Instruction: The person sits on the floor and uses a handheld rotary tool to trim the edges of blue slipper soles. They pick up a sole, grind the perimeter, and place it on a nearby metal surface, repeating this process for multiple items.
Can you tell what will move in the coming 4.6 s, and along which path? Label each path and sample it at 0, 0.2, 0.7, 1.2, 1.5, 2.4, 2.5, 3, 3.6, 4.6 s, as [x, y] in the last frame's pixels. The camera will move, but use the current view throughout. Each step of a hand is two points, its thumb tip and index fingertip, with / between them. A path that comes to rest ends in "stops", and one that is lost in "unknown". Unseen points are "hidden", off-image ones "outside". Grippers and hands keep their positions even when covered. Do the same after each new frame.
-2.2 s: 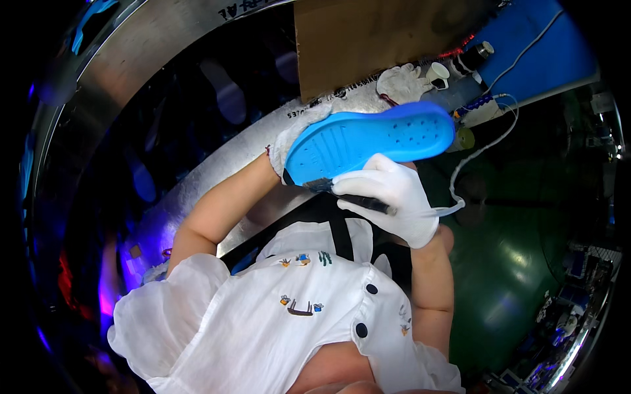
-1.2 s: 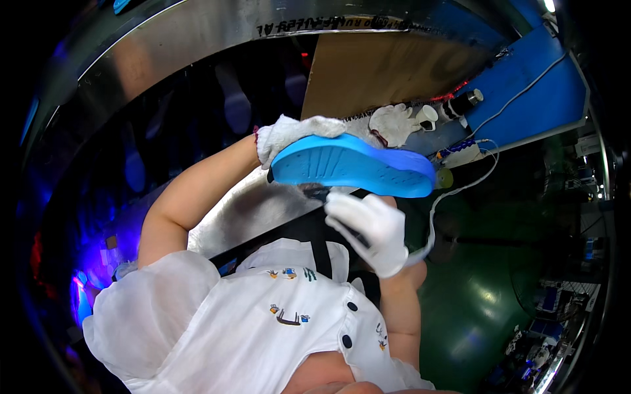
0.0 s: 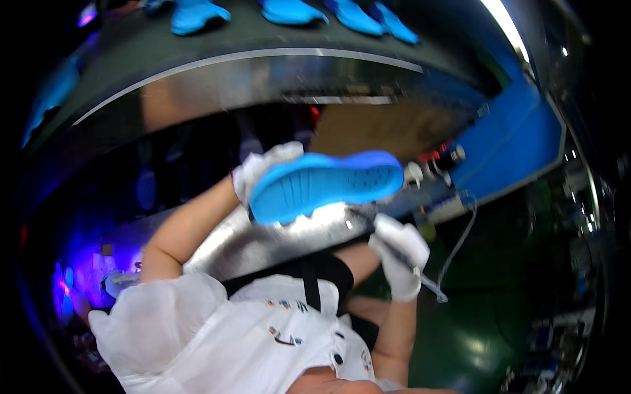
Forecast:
black brush tool with hose: [391, 246] [372, 249] [354, 240] [342, 243] [360, 232] [354, 210] [344, 211] [336, 234] [338, 246] [323, 266]
blue slipper sole: [325, 184] [237, 115] outside stops
blue slipper sole: hidden hidden hidden [52, 89] [70, 61] [328, 203] [327, 204] [334, 206] [336, 198] [343, 210]
left hand: [294, 142]/[314, 179] [164, 96]/[248, 107] [203, 55]/[207, 38] [68, 88]/[64, 92] [53, 92]/[59, 79] [289, 198]/[303, 208] [300, 203]/[325, 216] [305, 205]/[333, 216] [307, 192]/[341, 200] [314, 178]/[347, 200]
right hand: [371, 244]/[377, 231] [355, 260]/[367, 241] [343, 248]/[350, 235] [333, 247]/[338, 236] [356, 233]/[360, 225] [348, 207]/[345, 213] [333, 208]/[336, 211] [334, 228]/[339, 223] [329, 239]/[337, 233] [322, 263]/[325, 254]

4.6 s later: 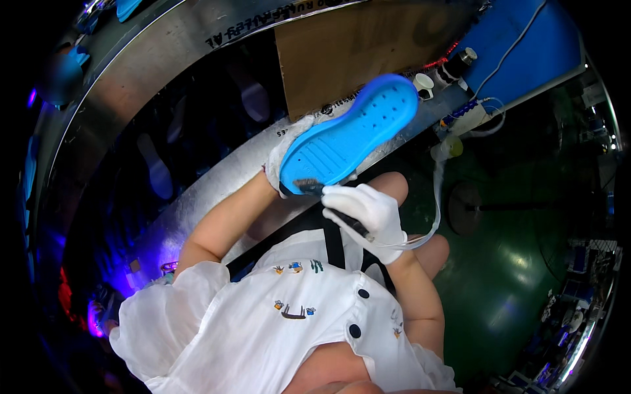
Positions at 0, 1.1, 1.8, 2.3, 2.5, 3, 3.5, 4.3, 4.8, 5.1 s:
black brush tool with hose: [337, 209] [358, 218] [371, 205] [367, 201] [402, 187] [365, 186] [377, 173] [378, 175] [344, 184] [356, 168]
blue slipper sole: [347, 138] [348, 154] [339, 136] [304, 129] [179, 125] hidden hidden hidden hidden hidden
blue slipper sole: hidden hidden hidden hidden hidden hidden hidden [317, 140] [332, 139] [335, 140]
left hand: [304, 110]/[350, 125] [334, 116]/[356, 124] [317, 89]/[336, 124] [251, 108]/[299, 129] [96, 151]/[173, 111] unknown
right hand: [336, 206]/[336, 194] [349, 211]/[343, 198] [371, 204]/[369, 186] [357, 207]/[360, 187] [392, 201]/[400, 174] [357, 193]/[362, 174] [375, 176]/[378, 164] [383, 173]/[381, 168] [338, 178]/[344, 166] [343, 162]/[350, 156]

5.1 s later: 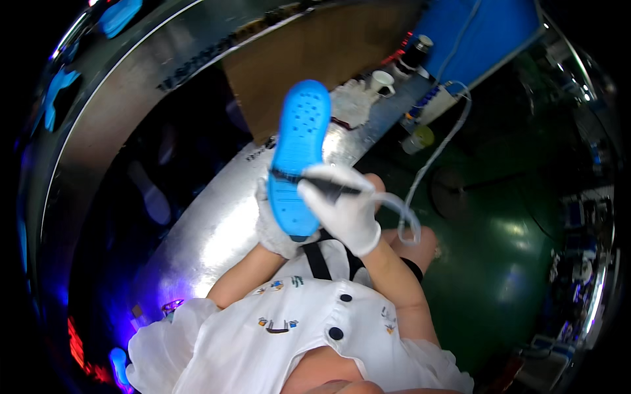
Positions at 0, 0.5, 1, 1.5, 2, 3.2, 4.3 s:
black brush tool with hose: [318, 183] [292, 219] [297, 237] [304, 233] [313, 246] [355, 209] [322, 212]
blue slipper sole: [298, 158] [293, 152] [296, 145] [313, 165] [326, 176] [303, 143] hidden
left hand: [256, 182]/[300, 166] [250, 178]/[297, 163] [249, 168]/[303, 158] [254, 151]/[301, 147] [276, 147]/[298, 156] [246, 129]/[269, 143] unknown
right hand: [305, 180]/[311, 172] [293, 209]/[297, 201] [292, 228]/[294, 219] [299, 234]/[296, 224] [301, 243]/[296, 231] [344, 227]/[342, 216] [313, 220]/[315, 204]

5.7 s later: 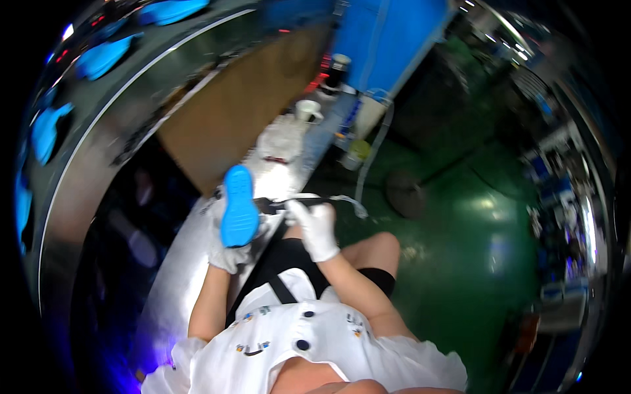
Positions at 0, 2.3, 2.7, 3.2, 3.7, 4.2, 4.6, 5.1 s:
black brush tool with hose: [291, 205] [284, 247] [269, 293] [280, 287] [289, 276] [290, 275] [307, 286] [322, 276]
blue slipper sole: [239, 206] [255, 211] [249, 216] [253, 216] [261, 221] [283, 246] [272, 244] [265, 230]
left hand: [214, 212]/[247, 212] [227, 229]/[264, 217] [223, 228]/[270, 214] [230, 233]/[267, 214] [215, 225]/[266, 212] [246, 215]/[277, 208] [246, 219]/[268, 213] [228, 203]/[252, 206]
right hand: [290, 203]/[288, 204] [269, 266]/[270, 257] [267, 283]/[267, 277] [268, 278]/[271, 271] [285, 280]/[282, 270] [288, 287]/[282, 278] [297, 292]/[293, 283] [312, 278]/[303, 270]

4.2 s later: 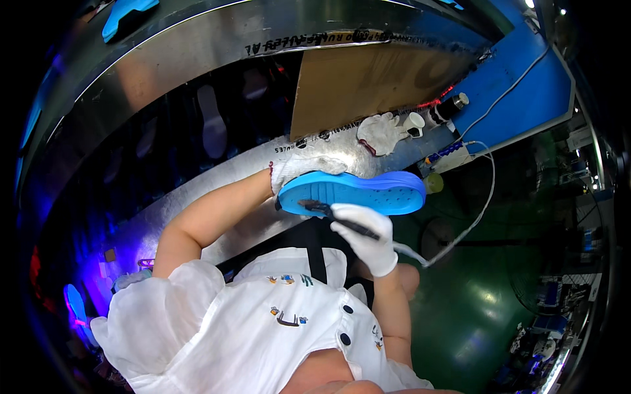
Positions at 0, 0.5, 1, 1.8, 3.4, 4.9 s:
black brush tool with hose: [343, 221] [358, 233] [376, 230] [321, 227] [358, 186] [310, 239]
blue slipper sole: [352, 194] [343, 187] [342, 174] [327, 167] hidden hidden
blue slipper sole: hidden hidden hidden hidden [305, 174] [325, 163]
left hand: [342, 150]/[363, 163] [340, 154]/[352, 163] [331, 134]/[340, 151] [295, 164]/[322, 151] [271, 179]/[288, 180] [279, 166]/[334, 180]
right hand: [334, 230]/[336, 219] [345, 235]/[349, 224] [365, 230]/[367, 216] [313, 234]/[314, 216] [354, 184]/[354, 185] [310, 232]/[313, 226]

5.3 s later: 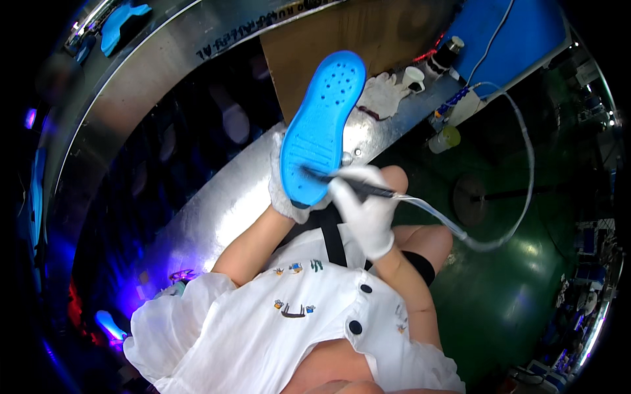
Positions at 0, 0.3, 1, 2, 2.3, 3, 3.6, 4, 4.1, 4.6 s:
black brush tool with hose: [350, 184] [343, 188] [323, 217] [344, 197] [352, 196] [382, 216] [378, 190] [360, 181] [351, 184] [334, 181]
blue slipper sole: [319, 129] [339, 137] [346, 149] [345, 157] [341, 150] [324, 138] [137, 65] hidden hidden hidden
left hand: [274, 133]/[330, 133] [287, 124]/[334, 129] [293, 117]/[333, 125] [322, 121]/[334, 136] [313, 109]/[331, 130] [284, 92]/[304, 113] [70, 106]/[144, 52] [48, 144]/[42, 127] [39, 193]/[36, 190] [197, 146]/[197, 139]
right hand: [334, 188]/[339, 179] [327, 196]/[332, 185] [326, 218]/[317, 210] [333, 214]/[328, 200] [346, 214]/[336, 199] [362, 207]/[353, 191] [356, 206]/[362, 185] [352, 189]/[353, 173] [336, 194]/[339, 177] [323, 193]/[328, 180]

